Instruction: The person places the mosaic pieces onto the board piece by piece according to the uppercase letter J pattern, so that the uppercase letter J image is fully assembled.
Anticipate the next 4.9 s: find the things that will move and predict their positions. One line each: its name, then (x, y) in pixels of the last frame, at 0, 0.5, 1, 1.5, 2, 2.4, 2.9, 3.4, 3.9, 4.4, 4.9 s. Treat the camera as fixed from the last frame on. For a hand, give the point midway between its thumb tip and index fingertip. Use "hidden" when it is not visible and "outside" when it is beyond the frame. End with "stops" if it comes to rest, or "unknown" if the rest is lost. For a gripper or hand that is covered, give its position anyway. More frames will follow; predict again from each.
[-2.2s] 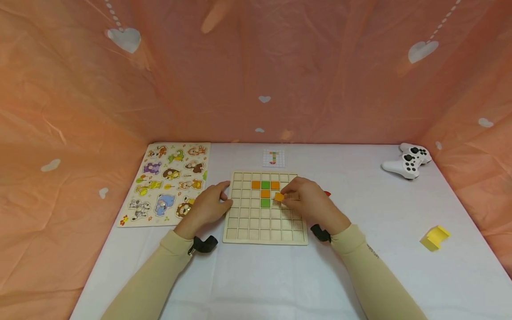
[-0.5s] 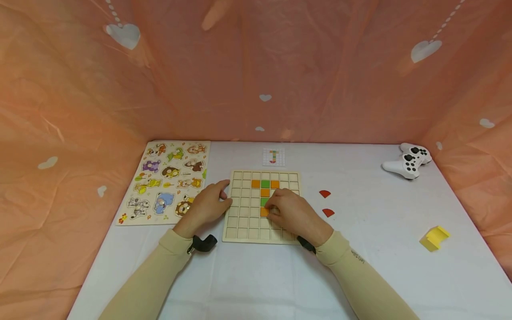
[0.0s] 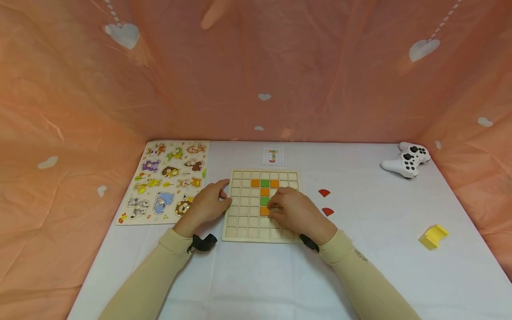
red quarter-circle mosaic tile: (327, 211) (327, 211) (328, 212) (328, 211) (328, 210) (329, 205) (323, 202) (307, 203) (276, 212) (265, 218) (264, 220)
right hand: (267, 212) (301, 212) (328, 219) (328, 222) (326, 222) (328, 213) (321, 208) (304, 209) (273, 218) (260, 225) (261, 224)

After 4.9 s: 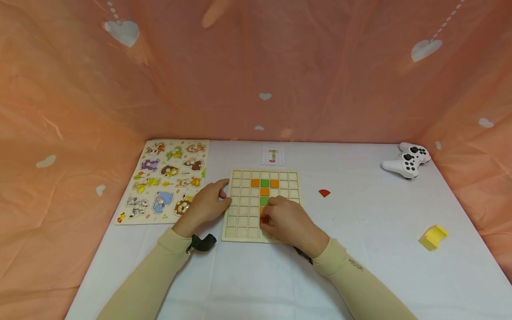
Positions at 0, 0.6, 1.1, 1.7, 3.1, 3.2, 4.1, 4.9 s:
red quarter-circle mosaic tile: (324, 193) (324, 193) (324, 193) (324, 193) (316, 191) (313, 190) (302, 194) (258, 215)
right hand: (261, 225) (263, 221) (263, 222) (276, 214) (314, 196) (312, 196) (302, 199) (257, 220)

